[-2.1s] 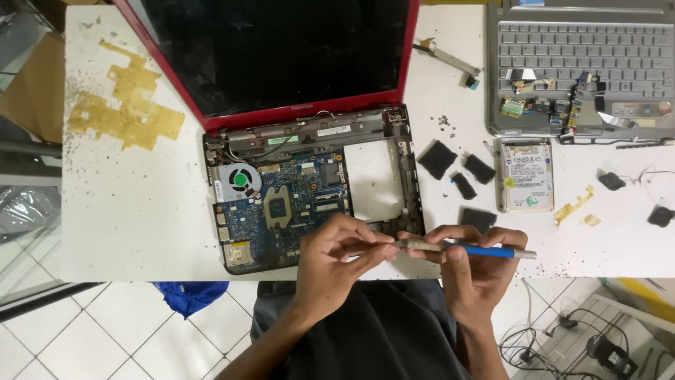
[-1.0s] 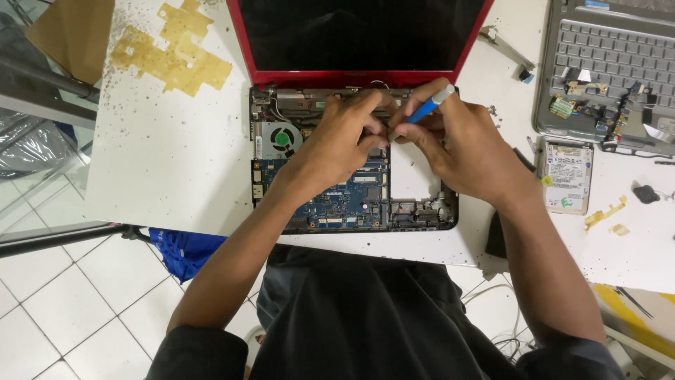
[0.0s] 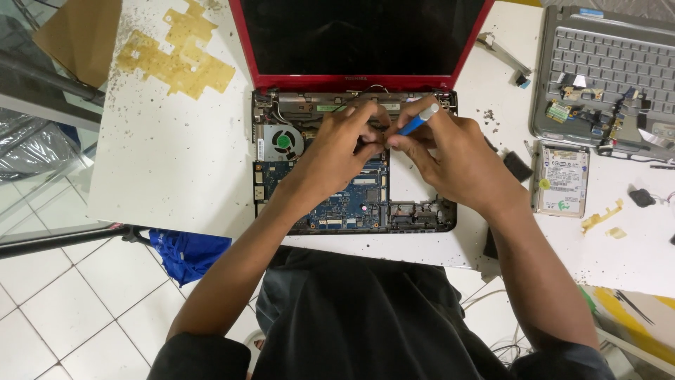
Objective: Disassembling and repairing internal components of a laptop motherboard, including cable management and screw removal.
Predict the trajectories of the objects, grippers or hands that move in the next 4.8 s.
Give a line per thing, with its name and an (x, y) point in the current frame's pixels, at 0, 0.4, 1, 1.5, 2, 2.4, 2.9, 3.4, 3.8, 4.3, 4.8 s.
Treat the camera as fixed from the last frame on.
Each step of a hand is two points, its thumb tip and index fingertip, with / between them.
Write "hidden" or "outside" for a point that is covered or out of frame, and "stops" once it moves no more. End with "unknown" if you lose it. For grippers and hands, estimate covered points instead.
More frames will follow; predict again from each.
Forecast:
blue-handled screwdriver: (415, 123) (410, 127) (410, 135) (411, 133) (411, 135) (406, 131) (403, 131) (397, 128) (393, 136) (412, 124) (382, 141)
right hand: (394, 146)/(403, 124) (388, 145)/(402, 125) (388, 151)/(400, 129) (392, 150)/(401, 124) (392, 153)/(400, 125) (391, 148)/(412, 113) (387, 150)/(403, 118) (381, 142)/(397, 123) (384, 146)/(391, 113) (406, 119)/(391, 111) (415, 122)/(384, 114)

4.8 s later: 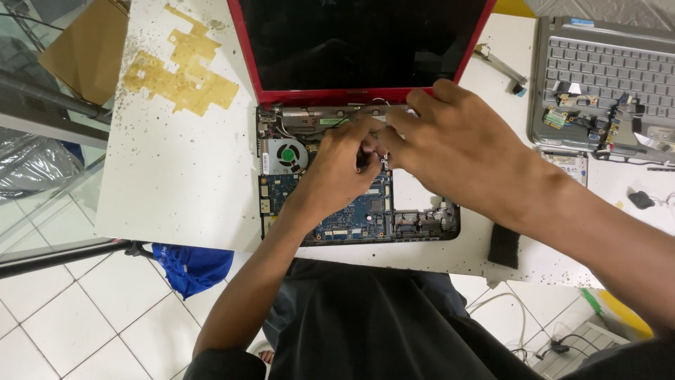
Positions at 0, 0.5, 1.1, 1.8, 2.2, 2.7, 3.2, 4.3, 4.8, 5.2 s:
blue-handled screwdriver: (387, 156) hidden hidden hidden hidden hidden hidden (425, 160) (609, 171) (611, 202)
left hand: (377, 158)/(386, 135) (370, 156)/(380, 144) (365, 168)/(379, 137) (365, 168)/(380, 142) (366, 164)/(377, 143) (364, 167)/(377, 144) (376, 160)/(374, 159) (384, 165)/(376, 168) (363, 163)/(383, 154) (358, 167)/(387, 152)
right hand: (419, 137)/(388, 130) (439, 143)/(394, 140) (410, 154)/(402, 134) (446, 146)/(434, 167) (439, 143)/(424, 162) (439, 145)/(432, 173) (452, 151)/(396, 142) (452, 148)/(448, 156) (597, 174)/(606, 164) (601, 198)/(603, 194)

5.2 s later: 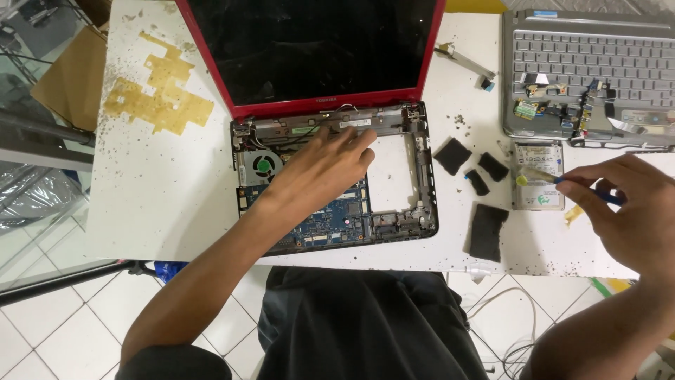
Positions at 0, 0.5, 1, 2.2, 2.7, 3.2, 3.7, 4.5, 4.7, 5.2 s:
blue-handled screwdriver: (575, 186) (566, 191) (563, 192) (565, 191) (558, 188) (517, 200) (482, 197) (367, 153) (374, 151) (410, 149)
left hand: (327, 169)/(352, 153) (316, 168)/(354, 154) (326, 162)/(355, 152) (436, 98)/(434, 114) (449, 107)/(447, 117) (450, 169)/(460, 164) (402, 176)/(407, 169) (349, 167)/(353, 161) (351, 167)/(355, 164) (350, 177)/(352, 180)
right hand: (564, 182)/(567, 179) (559, 190)/(564, 186) (557, 191)/(562, 189) (568, 195)/(570, 195) (562, 195)/(562, 190) (514, 200)/(516, 191) (477, 196)/(475, 189) (364, 151)/(406, 146) (371, 154)/(405, 139) (407, 159)/(410, 144)

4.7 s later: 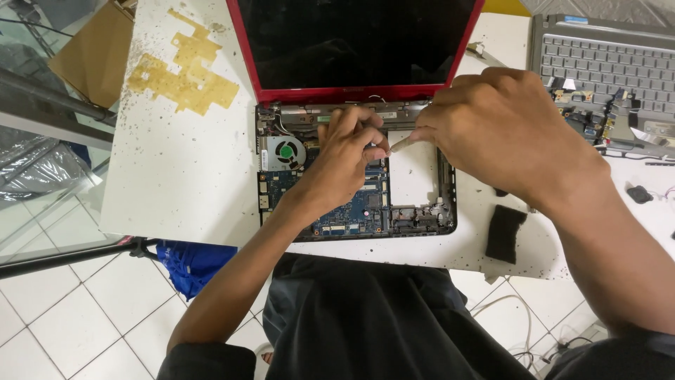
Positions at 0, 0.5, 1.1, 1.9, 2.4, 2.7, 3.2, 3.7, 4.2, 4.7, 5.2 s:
blue-handled screwdriver: (410, 139) (450, 139) (459, 190) (450, 173) (460, 189) (458, 187) (464, 172) (443, 136) hidden hidden hidden
left hand: (378, 157)/(383, 154) (387, 163)/(386, 167) (428, 184)/(428, 182) (413, 188)/(418, 184) (398, 182)/(408, 174) (397, 182)/(405, 174) (401, 164)/(405, 158) (395, 156)/(393, 152) (384, 160)/(381, 158) stops
right hand: (407, 142)/(442, 130) (446, 149)/(449, 134) (413, 176)/(421, 172) (412, 197)/(424, 169) (453, 188)/(447, 177) (449, 186)/(445, 175) (460, 176)/(472, 165) (422, 128)/(439, 137) (421, 111)/(420, 133) (415, 109)/(416, 131) (418, 106)/(415, 129)

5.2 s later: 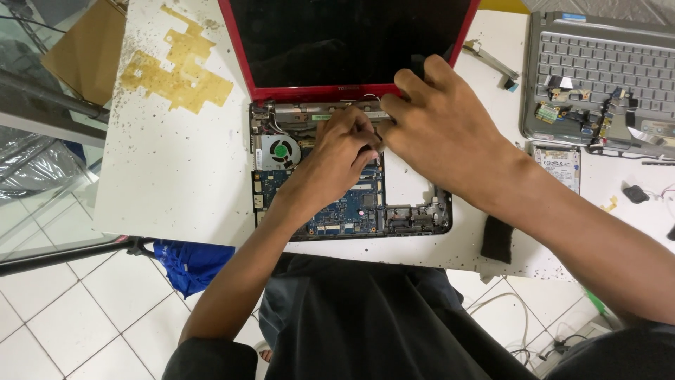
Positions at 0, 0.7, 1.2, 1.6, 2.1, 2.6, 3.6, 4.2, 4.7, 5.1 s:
left hand: (376, 158)/(374, 158) (373, 157)/(367, 152) (357, 162)/(370, 139) (363, 160)/(367, 148) (364, 161)/(365, 159) (353, 162)/(365, 160) (354, 160)/(367, 161) (353, 162)/(366, 166) (354, 167)/(373, 163) (362, 169)/(376, 155)
right hand: (412, 107)/(409, 130) (409, 123)/(420, 157) (409, 130)/(400, 148) (415, 136)/(406, 158) (418, 134)/(410, 155) (398, 140)/(396, 138) (395, 140)/(392, 140) (396, 138)/(394, 145) (397, 132)/(394, 136) (480, 144)/(469, 121)

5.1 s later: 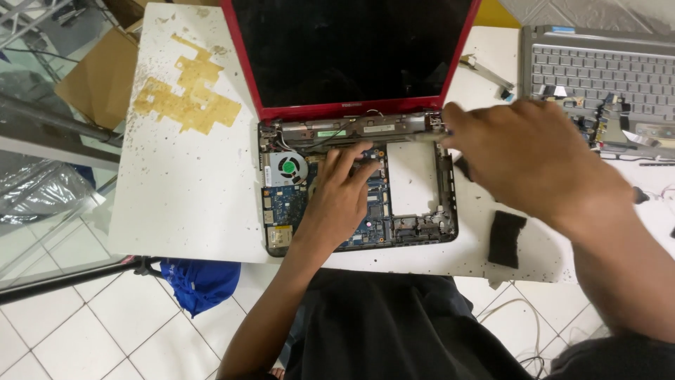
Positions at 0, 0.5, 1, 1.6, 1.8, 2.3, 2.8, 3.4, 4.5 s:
blue-handled screwdriver: (439, 136) outside (668, 173) (583, 113) (597, 122) (410, 139) (402, 142) (403, 165) (485, 150)
small green wireless card: (542, 120) (542, 120) (542, 120) (538, 123) (545, 128) (377, 163) (376, 168) (374, 171) hidden
left hand: (365, 181)/(377, 167) (389, 169)/(396, 156) (423, 149)/(434, 139) (350, 154)/(359, 144) (333, 160)/(342, 150) (357, 172)/(363, 160) (365, 175)/(365, 157) (385, 174)/(372, 160) (377, 167)/(385, 159)
right hand: (476, 153)/(464, 132) (628, 181)/(643, 171) (625, 165)/(639, 157) (548, 130)/(560, 115) (551, 128)/(563, 117) (384, 163)/(387, 154) (381, 162)/(380, 156) (394, 177)/(394, 152) (482, 161)/(491, 136)

